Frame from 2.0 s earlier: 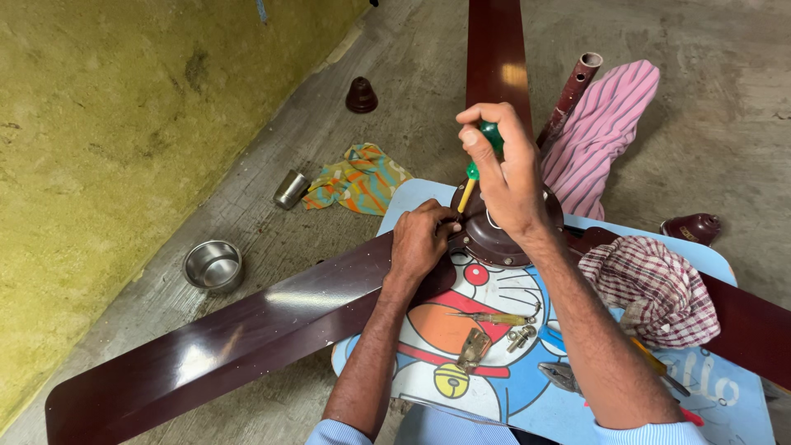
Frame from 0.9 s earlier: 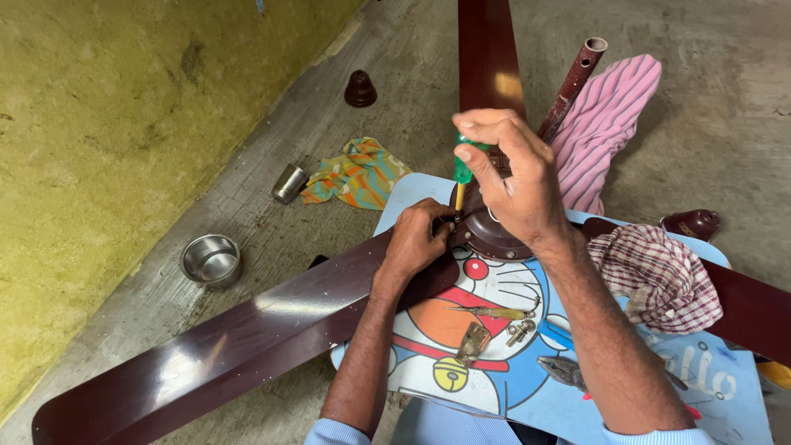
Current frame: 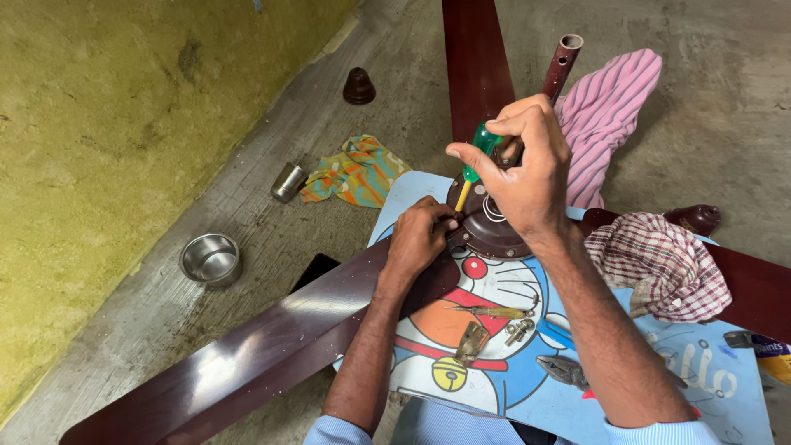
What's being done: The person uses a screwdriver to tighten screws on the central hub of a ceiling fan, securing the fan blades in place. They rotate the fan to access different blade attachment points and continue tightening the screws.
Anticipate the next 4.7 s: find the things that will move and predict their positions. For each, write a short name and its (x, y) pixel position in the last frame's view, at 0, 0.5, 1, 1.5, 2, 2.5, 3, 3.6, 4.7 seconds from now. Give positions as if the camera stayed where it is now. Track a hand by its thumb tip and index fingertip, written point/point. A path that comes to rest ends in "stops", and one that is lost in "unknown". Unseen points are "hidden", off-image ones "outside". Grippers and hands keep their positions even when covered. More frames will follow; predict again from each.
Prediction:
right hand: (453, 150)/(495, 128) (452, 153)/(482, 134) (455, 149)/(476, 130) (470, 138)/(494, 117) (473, 145)/(496, 122) (477, 147)/(495, 121) (476, 146)/(500, 119) (484, 142)/(507, 115) (460, 139)/(477, 117)

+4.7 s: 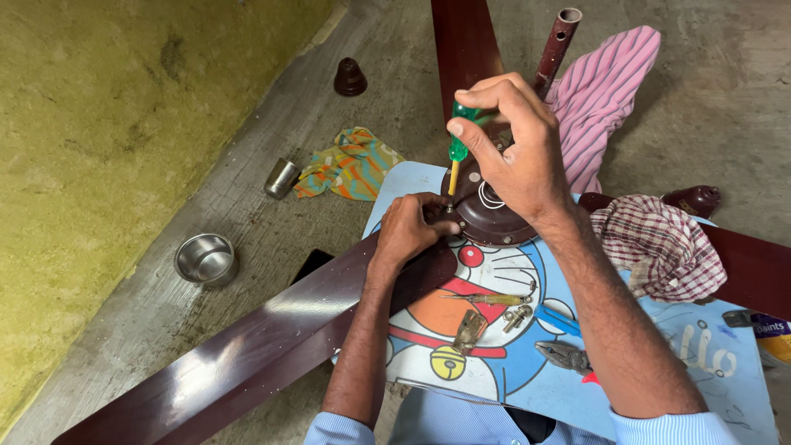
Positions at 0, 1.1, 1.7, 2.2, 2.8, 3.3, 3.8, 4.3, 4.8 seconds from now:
green-handled screwdriver with yellow shaft: (459, 150) (474, 147) (555, 283) (540, 263) (523, 240) stops
left hand: (454, 229)/(444, 204) (458, 223)/(449, 207) (445, 203)/(445, 199) stops
right hand: (451, 128)/(467, 104) (476, 107)/(508, 96) (498, 194)/(488, 190) (486, 256)/(528, 183) (482, 250)/(525, 188) (483, 251)/(525, 184) (481, 250)/(523, 189) (482, 250)/(525, 182) (482, 248)/(526, 180)

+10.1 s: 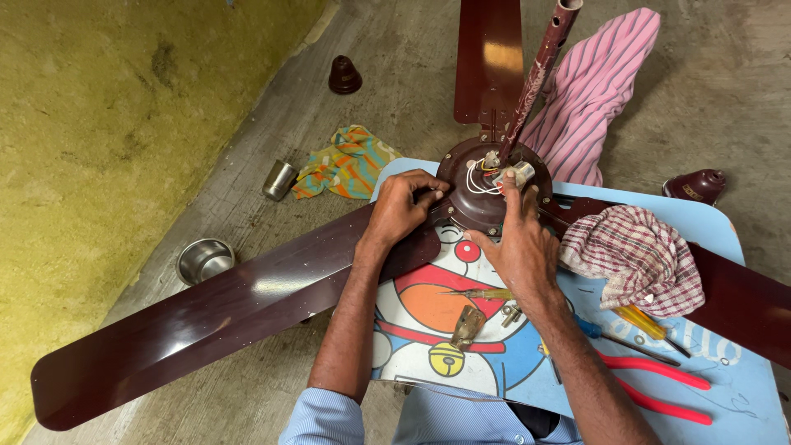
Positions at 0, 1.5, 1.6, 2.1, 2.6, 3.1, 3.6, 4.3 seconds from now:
left hand: (441, 196)/(447, 185) (443, 221)/(449, 187) (444, 220)/(449, 187) (440, 227)/(448, 190) (449, 197)/(445, 187) stops

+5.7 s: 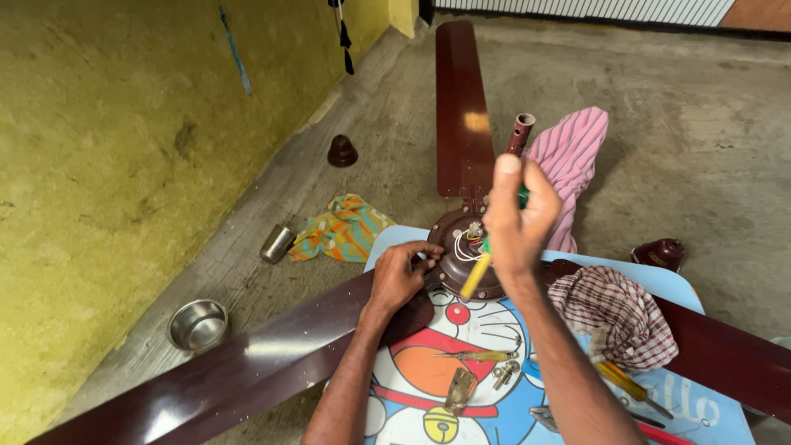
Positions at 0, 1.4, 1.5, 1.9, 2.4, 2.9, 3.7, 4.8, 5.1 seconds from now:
green-handled screwdriver with yellow shaft: (493, 245) (428, 212) (425, 209) (432, 203) (427, 207) (425, 211) (427, 217) (418, 227) (422, 222)
right hand: (503, 167)/(495, 196) (412, 178)/(407, 162) (408, 182)/(408, 157) (415, 172)/(434, 155) (412, 178)/(427, 161) (406, 182)/(426, 174) (398, 197)/(422, 182) (400, 209)/(415, 199) (403, 207)/(417, 194)

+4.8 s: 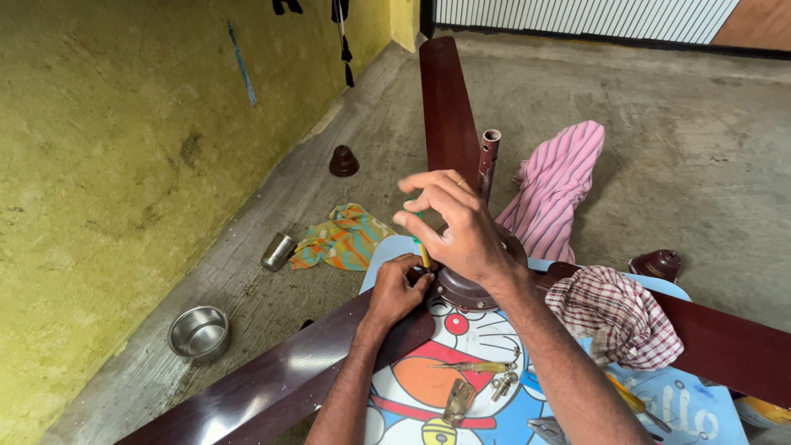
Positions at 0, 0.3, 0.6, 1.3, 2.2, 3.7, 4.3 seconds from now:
right hand: (402, 221)/(417, 211) (405, 220)/(419, 207) (410, 212)/(425, 199) (387, 228)/(403, 217) (372, 185)/(407, 208) (452, 166)/(427, 207) (396, 169)/(390, 226)

